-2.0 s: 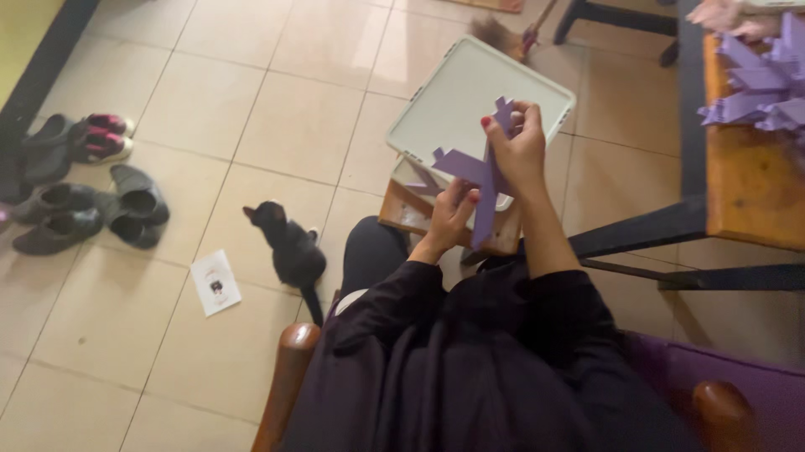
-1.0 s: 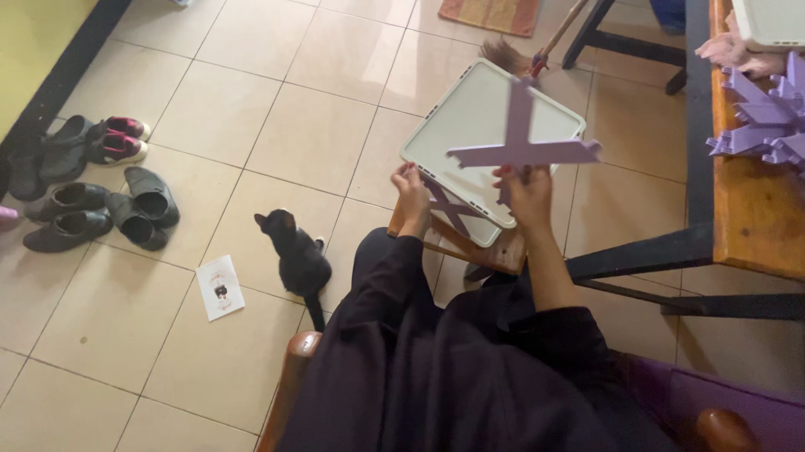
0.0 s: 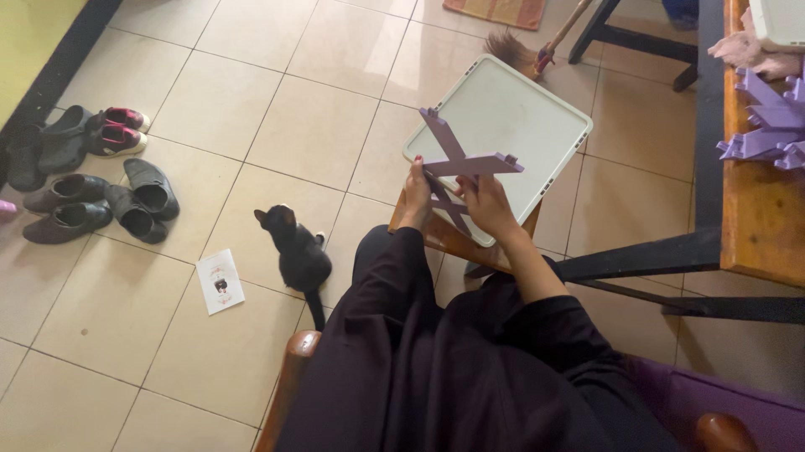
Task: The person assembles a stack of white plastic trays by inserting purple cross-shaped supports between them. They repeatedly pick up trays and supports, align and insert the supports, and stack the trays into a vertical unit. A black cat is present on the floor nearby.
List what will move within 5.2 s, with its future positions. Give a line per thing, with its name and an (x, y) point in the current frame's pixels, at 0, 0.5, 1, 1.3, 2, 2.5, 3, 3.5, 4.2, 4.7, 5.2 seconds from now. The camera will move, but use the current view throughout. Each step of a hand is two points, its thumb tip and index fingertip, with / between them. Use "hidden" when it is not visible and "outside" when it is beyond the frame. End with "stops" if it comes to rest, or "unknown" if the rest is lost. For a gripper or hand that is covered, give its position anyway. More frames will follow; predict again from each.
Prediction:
two-tier white tray rack: (498, 144) (499, 144) (495, 141) (497, 139) (496, 138) (493, 149) (519, 137) (500, 141) (494, 153) (490, 146) (490, 146)
purple cross-shaped support: (460, 164) (458, 169) (550, 138) (483, 148) (462, 173) (461, 177) (421, 122) stops
purple cross-shaped support: hidden hidden hidden hidden hidden hidden outside outside (547, 163) (521, 168) (517, 157)
left hand: (415, 160)/(424, 155) (412, 162)/(426, 157) (405, 168)/(426, 162) (404, 167)/(426, 160) (420, 164)/(430, 159) (418, 172)/(414, 169) (549, 236)/(554, 211) (517, 210)/(529, 182) (454, 214)/(475, 201) (462, 197)/(465, 177) (483, 211)/(489, 190)
right hand: (462, 179)/(466, 168) (462, 183)/(462, 183) (536, 145)/(525, 156) (479, 164)/(476, 166) (459, 189)/(465, 187) (476, 206)/(481, 181) outside outside (539, 190)/(556, 176) (522, 200)/(540, 182) (629, 165)/(592, 142)

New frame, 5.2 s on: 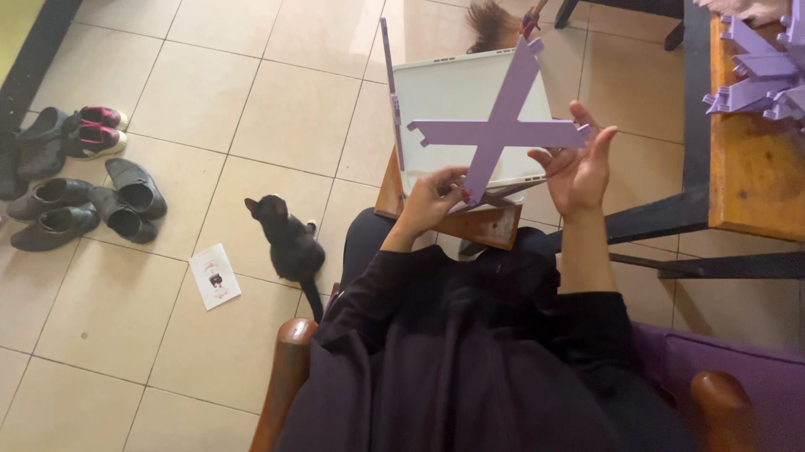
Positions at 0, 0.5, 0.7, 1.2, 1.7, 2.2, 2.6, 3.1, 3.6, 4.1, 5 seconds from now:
two-tier white tray rack: (470, 126) (470, 126) (467, 120) (467, 123) (467, 123) (467, 123) (467, 123) (467, 123) (467, 123) (476, 120) (486, 135)
purple cross-shaped support: (498, 133) (533, 118) (510, 131) (514, 149) (513, 151) (513, 153) (518, 165) (519, 159) (516, 168) (393, 116) (393, 116)
left hand: (467, 191)/(472, 169) (469, 192)/(474, 184) (433, 173)/(441, 165) (456, 175)/(464, 161) (457, 179)/(464, 172) (460, 180)/(464, 175) (458, 182)/(463, 177) (485, 176)/(485, 169) (471, 177)/(476, 167) (437, 200)/(406, 185) (417, 186)/(405, 184)
right hand: (613, 133)/(575, 112) (546, 138)/(538, 125) (539, 152)/(532, 135) (541, 164)/(535, 149) (537, 165)/(531, 153) (537, 168)/(532, 157) (537, 172)/(535, 163) (530, 175)/(529, 164) (526, 179)/(527, 171) (566, 133)/(554, 128) (505, 217)/(498, 211)

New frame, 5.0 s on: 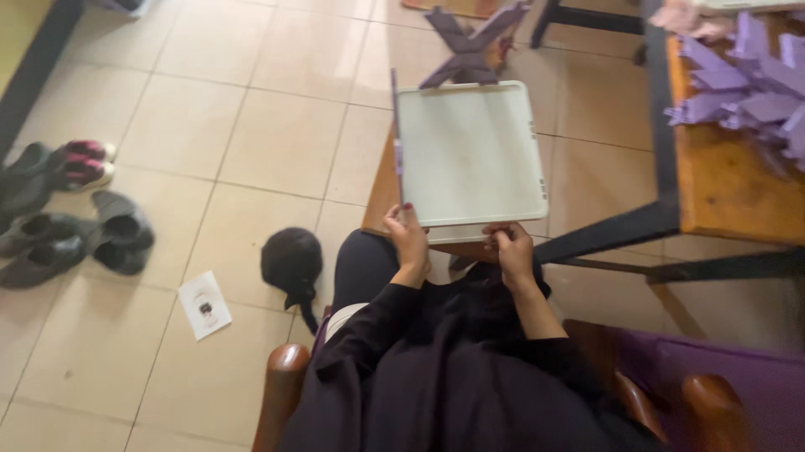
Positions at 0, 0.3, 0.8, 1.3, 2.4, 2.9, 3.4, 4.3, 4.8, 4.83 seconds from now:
two-tier white tray rack: (470, 156) (444, 164) (456, 164) (456, 159) (440, 161) (448, 159) (444, 157) (450, 150) (464, 158) (467, 158)
purple cross-shaped support: hidden outside outside outside (492, 155) (576, 139) (549, 146) (541, 153) (541, 160) (541, 160)
left hand: (407, 206)/(396, 205) (375, 197)/(365, 202) (434, 222)/(378, 212) (445, 222)/(389, 206) (514, 184)/(509, 163) (503, 203)/(499, 175) (494, 205)/(494, 183) (511, 197)/(515, 170) (505, 200)/(503, 189) (502, 201)/(501, 183)
right hand: (494, 233)/(486, 227) (538, 233)/(527, 229) (783, 125)/outside outside (499, 208)/(519, 149) (558, 152)/(571, 123) (535, 162)/(542, 135) (527, 171)/(528, 143) (616, 147)/(637, 106) (655, 135)/(677, 99)

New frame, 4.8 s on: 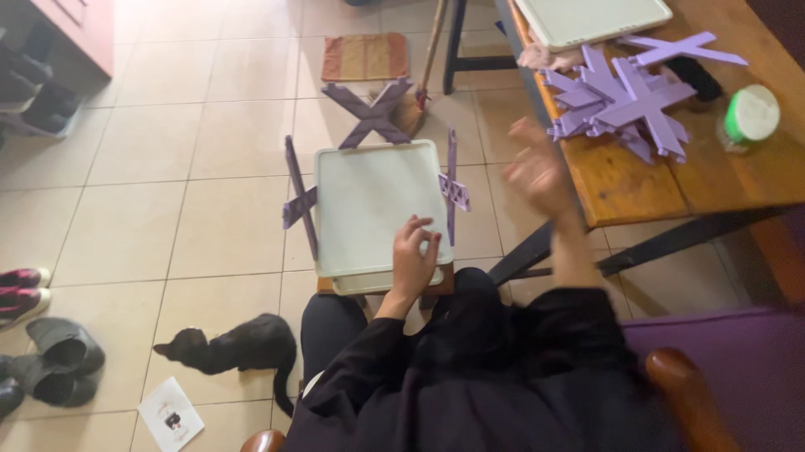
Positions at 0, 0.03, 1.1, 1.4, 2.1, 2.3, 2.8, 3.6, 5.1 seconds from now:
two-tier white tray rack: (381, 211) (383, 210) (385, 208) (379, 203) (366, 196) (373, 201) (315, 291) stops
white square plastic tray: (591, 15) (591, 15) (591, 15) outside outside outside (445, 101) (370, 167) (359, 134)
left hand: (437, 236)/(432, 227) (435, 238)/(429, 222) (435, 245)/(434, 229) (436, 252)/(436, 237) (438, 251)/(438, 237) (439, 251)/(438, 237) (406, 247)/(417, 224) (296, 193)/(301, 181) (257, 175)/(271, 155)
right hand: (515, 172)/(520, 137) (543, 156)/(549, 125) (605, 65)/(622, 44) (610, 13)/(603, 32) (617, 6)/(612, 6) outside (522, 140)/(523, 135) (404, 206)/(388, 197) (472, 91)/(471, 69)

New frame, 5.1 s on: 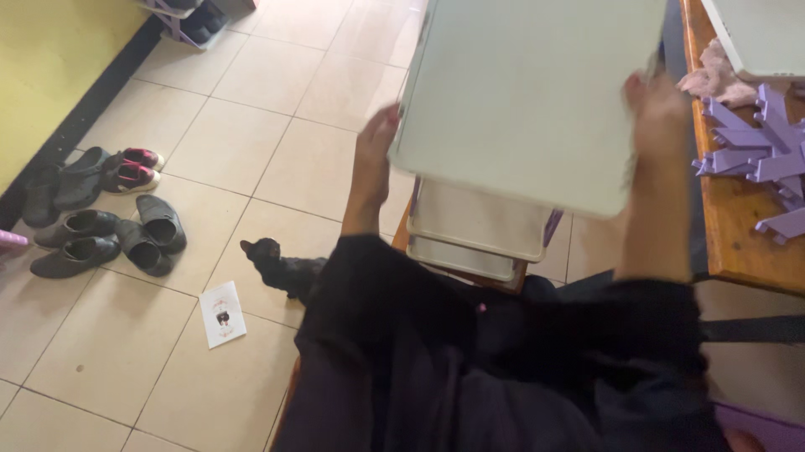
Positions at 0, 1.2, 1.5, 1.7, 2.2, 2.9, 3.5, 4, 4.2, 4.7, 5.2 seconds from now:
white square plastic tray: (528, 88) (509, 118) (510, 121) (515, 122) (526, 132) (521, 110) (524, 125) (524, 129) (522, 127) (523, 130) (518, 120)
left hand: (391, 110)/(405, 97) (415, 135)/(423, 129) (416, 138)/(427, 140) (417, 136)/(427, 136) (422, 130)/(427, 137) (412, 109)/(421, 95) (435, 86)/(453, 88) (443, 74)/(459, 77) (444, 72)/(458, 73) (435, 97)/(447, 96) (382, 105)/(389, 99)
right hand: (628, 91)/(635, 68) (591, 129)/(602, 98) (544, 244)/(516, 228) (468, 221)/(462, 197) (497, 188)/(510, 169) (509, 182)/(504, 172) (514, 195)/(512, 175) (510, 196)/(497, 186) (511, 192)/(501, 188) (517, 217)/(512, 200) (578, 214)/(609, 170)

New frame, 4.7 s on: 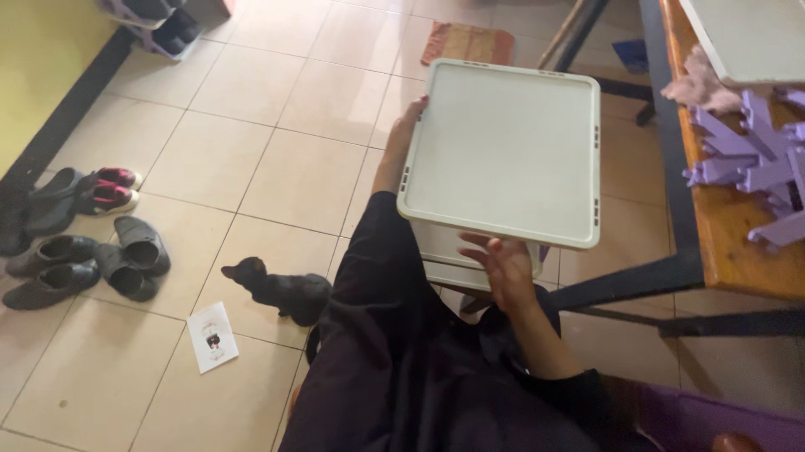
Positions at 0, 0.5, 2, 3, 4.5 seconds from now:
two-tier white tray rack: (453, 251) (453, 251) (411, 240) (409, 234) (492, 222)
purple cross-shaped support: (543, 254) (550, 256) hidden hidden (495, 208)
white square plastic tray: (503, 149) (492, 148) (477, 151) (481, 146) (524, 108)
left hand: (412, 120)/(425, 117) (358, 134)/(365, 125) (471, 229)/(475, 214) (473, 222)/(473, 208) (485, 212)/(492, 197)
right hand: (502, 241)/(496, 223) (562, 238)/(590, 193) (494, 220)/(536, 200) (497, 219)/(525, 199) (556, 163)/(568, 154)

